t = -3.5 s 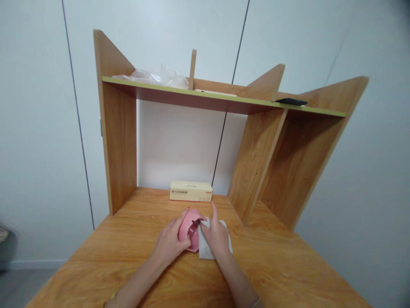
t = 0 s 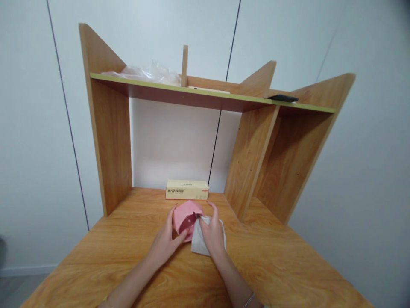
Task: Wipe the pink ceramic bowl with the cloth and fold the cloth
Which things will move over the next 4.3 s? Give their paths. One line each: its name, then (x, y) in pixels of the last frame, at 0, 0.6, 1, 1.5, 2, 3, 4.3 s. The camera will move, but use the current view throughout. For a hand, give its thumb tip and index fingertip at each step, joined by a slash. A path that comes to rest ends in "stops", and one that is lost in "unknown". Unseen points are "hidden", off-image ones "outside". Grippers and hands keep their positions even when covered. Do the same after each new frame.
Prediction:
pink ceramic bowl: (188, 220) (187, 220) (188, 219) (189, 221) (184, 228) (185, 225) (185, 230)
left hand: (186, 230)/(176, 207) (186, 229)/(173, 204) (182, 230)/(177, 206) (185, 229)/(172, 204) (180, 232)/(180, 207) (183, 226)/(180, 220) (183, 233)/(182, 213)

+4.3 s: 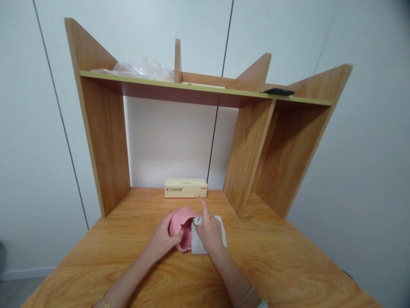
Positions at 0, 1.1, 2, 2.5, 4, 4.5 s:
pink ceramic bowl: (183, 228) (175, 216) (165, 212) (185, 209) (219, 212) (219, 212)
light grey cloth: (208, 235) (204, 230) (188, 262) (188, 262) (188, 262) (188, 266)
left hand: (182, 231)/(180, 212) (168, 213)/(169, 224) (158, 209)/(164, 223) unknown
right hand: (200, 221)/(201, 199) (199, 212)/(204, 207) (186, 208)/(190, 220) (198, 204)/(195, 203) (211, 235)/(209, 236) (214, 243)/(212, 239)

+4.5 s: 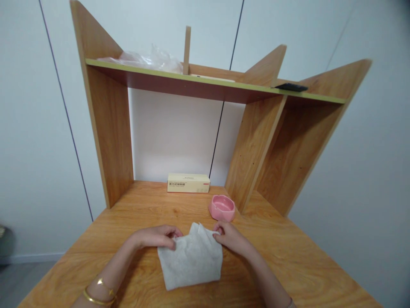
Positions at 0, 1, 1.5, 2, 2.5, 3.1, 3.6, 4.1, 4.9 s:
light grey cloth: (191, 258) (196, 227) (203, 239) (209, 242) (209, 243) (211, 247) (211, 267) (210, 262) (208, 256)
left hand: (173, 251)/(183, 245) (165, 213)/(169, 212) (160, 219)/(167, 218) (166, 231)/(175, 226) (171, 235)/(179, 233) (170, 239)/(174, 237) (160, 292)/(168, 296) unknown
right hand: (217, 237)/(214, 233) (227, 219)/(230, 217) (244, 252)/(245, 246) (251, 256)/(249, 250) (241, 240)/(241, 240) (268, 277)/(263, 272) outside/(271, 305) unknown

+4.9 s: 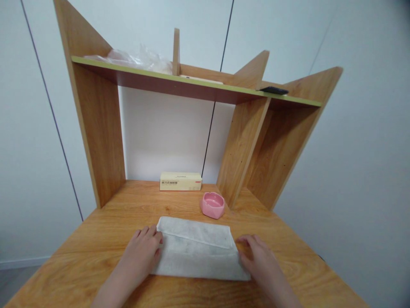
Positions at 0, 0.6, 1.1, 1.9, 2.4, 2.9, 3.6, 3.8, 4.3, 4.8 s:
light grey cloth: (197, 249) (197, 249) (196, 244) stops
left hand: (155, 247)/(161, 247) (165, 227)/(168, 231) (159, 211)/(161, 212) (160, 242)/(160, 241) (157, 250)/(159, 249) (140, 275)/(156, 264) (156, 247)/(156, 249) (158, 242)/(157, 243) (154, 240)/(157, 228) (149, 250)/(158, 241)
right hand: (244, 252)/(239, 247) (229, 240)/(226, 242) (220, 208)/(218, 207) (234, 238)/(233, 240) (237, 248)/(236, 249) (253, 270)/(236, 255) (241, 258)/(241, 261) (239, 253)/(238, 257) (238, 244)/(233, 249) (244, 265)/(237, 251)

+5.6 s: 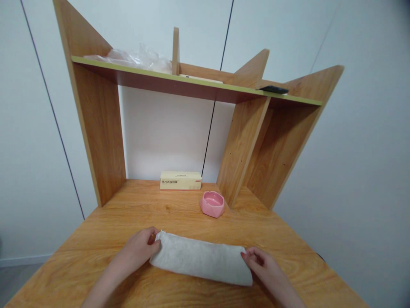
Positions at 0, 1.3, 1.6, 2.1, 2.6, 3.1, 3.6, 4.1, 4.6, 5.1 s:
light grey cloth: (201, 258) (179, 251) (172, 251) (189, 248) (222, 230) stops
left hand: (158, 241)/(160, 242) (157, 248)/(165, 239) (145, 243)/(150, 242) (158, 256)/(157, 263) (170, 237)/(170, 240) (180, 215)/(179, 218) (174, 218)/(175, 221) (171, 216)/(172, 221) (168, 219)/(168, 224) (171, 220)/(169, 226)
right hand: (242, 255)/(246, 265) (165, 232)/(168, 215) (177, 223)/(176, 220) (207, 240)/(207, 229) (234, 223)/(231, 214) (220, 209)/(213, 209) (195, 215)/(186, 210) (182, 227)/(176, 216) (179, 231)/(179, 218) (175, 232)/(178, 218)

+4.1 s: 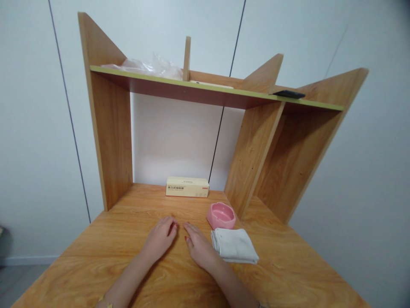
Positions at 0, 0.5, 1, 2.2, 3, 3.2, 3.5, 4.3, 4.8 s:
left hand: (176, 226)/(178, 231) (173, 228)/(173, 234) (176, 229)/(174, 236) stops
right hand: (188, 239)/(182, 226) (184, 242)/(185, 228) (180, 244)/(184, 227) (179, 245)/(183, 228) stops

